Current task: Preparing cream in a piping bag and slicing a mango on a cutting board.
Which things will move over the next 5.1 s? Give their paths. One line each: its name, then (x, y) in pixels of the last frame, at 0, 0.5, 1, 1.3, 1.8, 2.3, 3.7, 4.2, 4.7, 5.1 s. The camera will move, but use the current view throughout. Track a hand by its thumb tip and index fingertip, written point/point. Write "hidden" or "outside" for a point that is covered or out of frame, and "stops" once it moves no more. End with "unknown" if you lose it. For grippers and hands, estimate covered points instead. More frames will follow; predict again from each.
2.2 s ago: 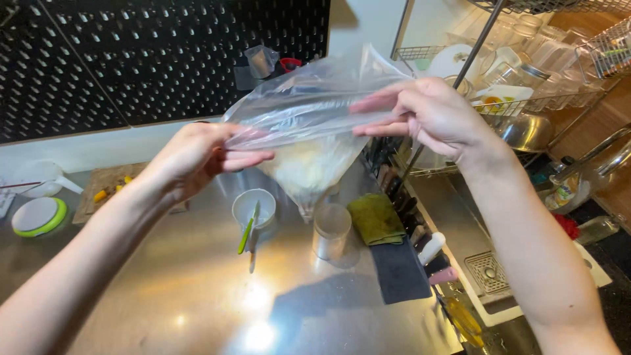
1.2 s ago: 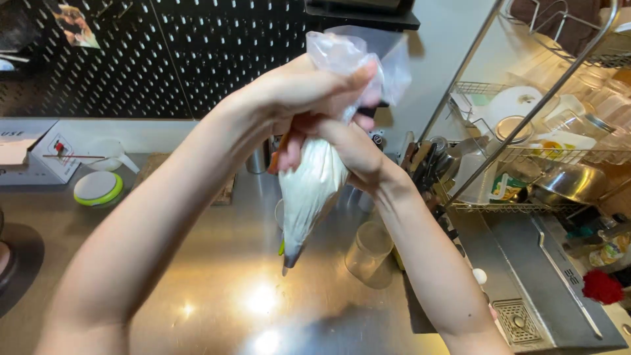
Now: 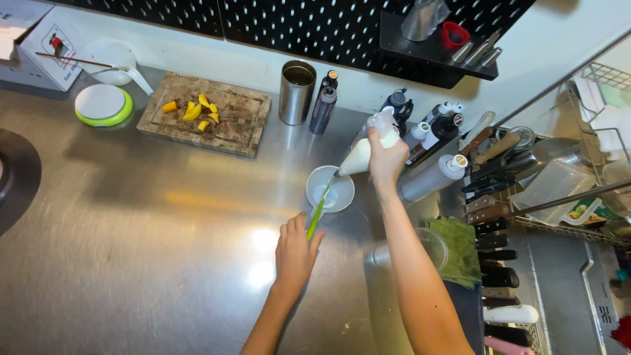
piping bag of cream: (367, 150) (362, 160) (355, 164) (356, 162) (438, 240) outside outside outside outside outside
left hand: (321, 228)/(305, 212) (308, 220)/(312, 234) (310, 220)/(311, 231) (309, 220)/(311, 231) (302, 250)/(308, 246) outside/(398, 346) (435, 276)/(432, 266) outside outside outside
right hand: (371, 129)/(374, 129) (369, 142)/(373, 144) (360, 146)/(366, 148) (360, 145)/(367, 145) (418, 254)/(453, 214) outside/(513, 335) outside outside outside outside

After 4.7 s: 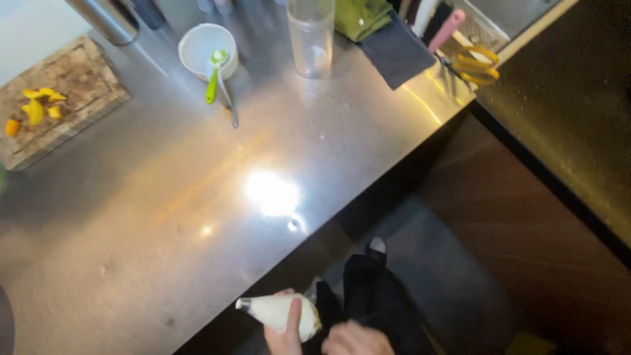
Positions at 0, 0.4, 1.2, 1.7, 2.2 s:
piping bag of cream: (283, 314) (292, 258) (302, 187) (297, 175) (297, 175)
steel fridge door: (345, 222) (329, 233) (540, 185) (543, 170) (481, 192)
left hand: (297, 306)/(285, 295) (312, 321)/(296, 306) (304, 178)/(293, 184) (287, 191)/(273, 197) (331, 137)/(316, 142)
right hand: (357, 349)/(347, 330) (308, 258)/(305, 251) (514, 191)/(537, 191) (516, 191)/(539, 190) (500, 193)/(528, 198)

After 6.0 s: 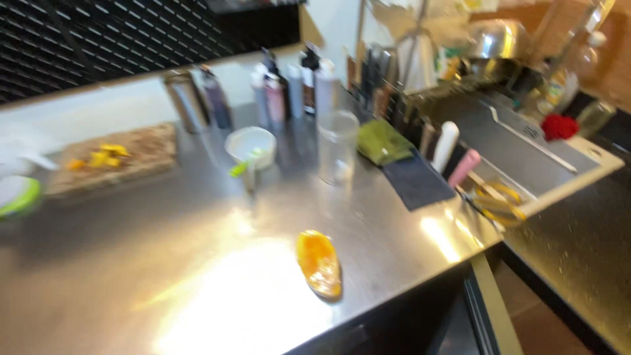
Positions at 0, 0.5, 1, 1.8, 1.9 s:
whole mango: hidden (222, 271) (234, 277) (229, 246) (228, 239)
wooden cutting board: (113, 161) (113, 161) (113, 161) (115, 187) (117, 227)
small mango pieces: (104, 157) (104, 157) (104, 157) (96, 184) (97, 225)

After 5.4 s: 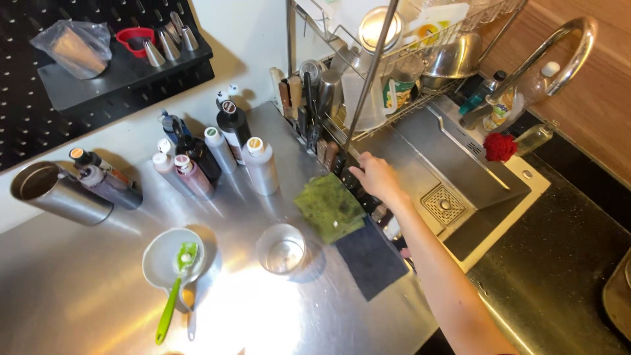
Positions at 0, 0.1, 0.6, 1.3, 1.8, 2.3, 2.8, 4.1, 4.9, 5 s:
black-handled knife: hidden hidden hidden (416, 170) (301, 212) outside outside (263, 319) (261, 271) (261, 271)
dark grey cloth: (371, 258) (371, 258) (371, 258) (371, 258) (371, 258) (371, 258) (371, 258) (371, 258) (346, 352) (326, 344)
right hand: (352, 165)/(360, 160) (334, 146)/(341, 135) (341, 144)/(341, 128) (460, 142)/(466, 144) (343, 306)/(330, 279) outside outside (287, 353)/(288, 332) outside/(327, 349) outside/(302, 337)

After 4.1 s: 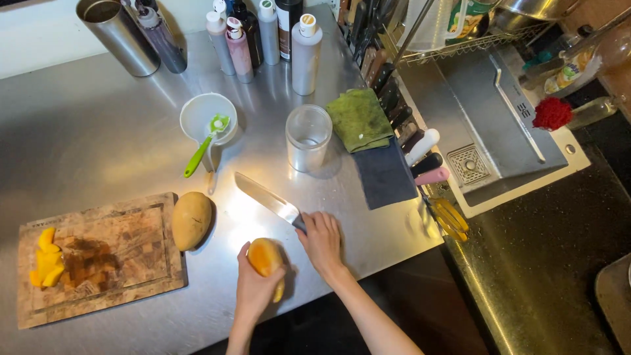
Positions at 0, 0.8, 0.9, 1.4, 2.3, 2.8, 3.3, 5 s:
cut mango half: (266, 264) (261, 307) (260, 308) (241, 287) (250, 267) (302, 342) outside hidden
black-handled knife: (281, 207) (287, 168) (287, 168) (287, 168) (287, 168) (287, 168) (287, 168) hidden
dark grey cloth: (385, 176) (349, 249) (333, 238) (379, 226) (393, 213) stops
clear plastic wrap: (266, 266) (257, 309) (256, 310) (238, 290) (235, 290) outside outside hidden
left hand: (281, 269)/(249, 243) (261, 306)/(259, 283) (259, 304)/(258, 283) (256, 290)/(225, 260) (206, 284)/(216, 279) outside outside outside
right hand: (298, 232)/(304, 215) (334, 267)/(335, 238) (312, 254)/(315, 222) (357, 242)/(356, 212) (275, 241)/(256, 240) outside/(320, 335) outside unknown

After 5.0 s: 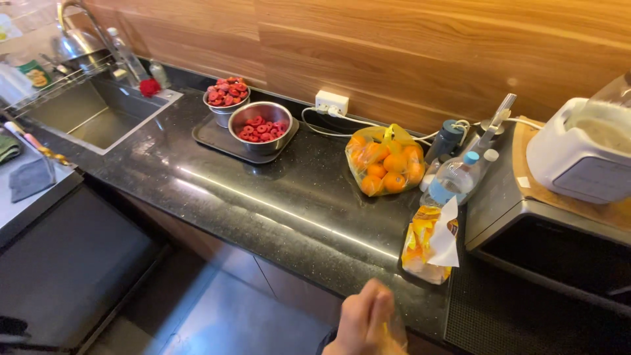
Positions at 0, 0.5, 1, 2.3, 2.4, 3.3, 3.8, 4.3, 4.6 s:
cut mango half: hidden (371, 353) outside (266, 206) (264, 204) (271, 247) outside outside outside
clear plastic wrap: hidden hidden (350, 324) (250, 199) (248, 198) (284, 220) (332, 348) outside outside
left hand: (390, 303)/(387, 313) (342, 325)/(347, 333) (340, 323)/(335, 307) (249, 210)/(261, 207) (243, 207)/(254, 203) (268, 233)/(282, 228) (307, 332)/(311, 340) (348, 334)/(355, 346) outside

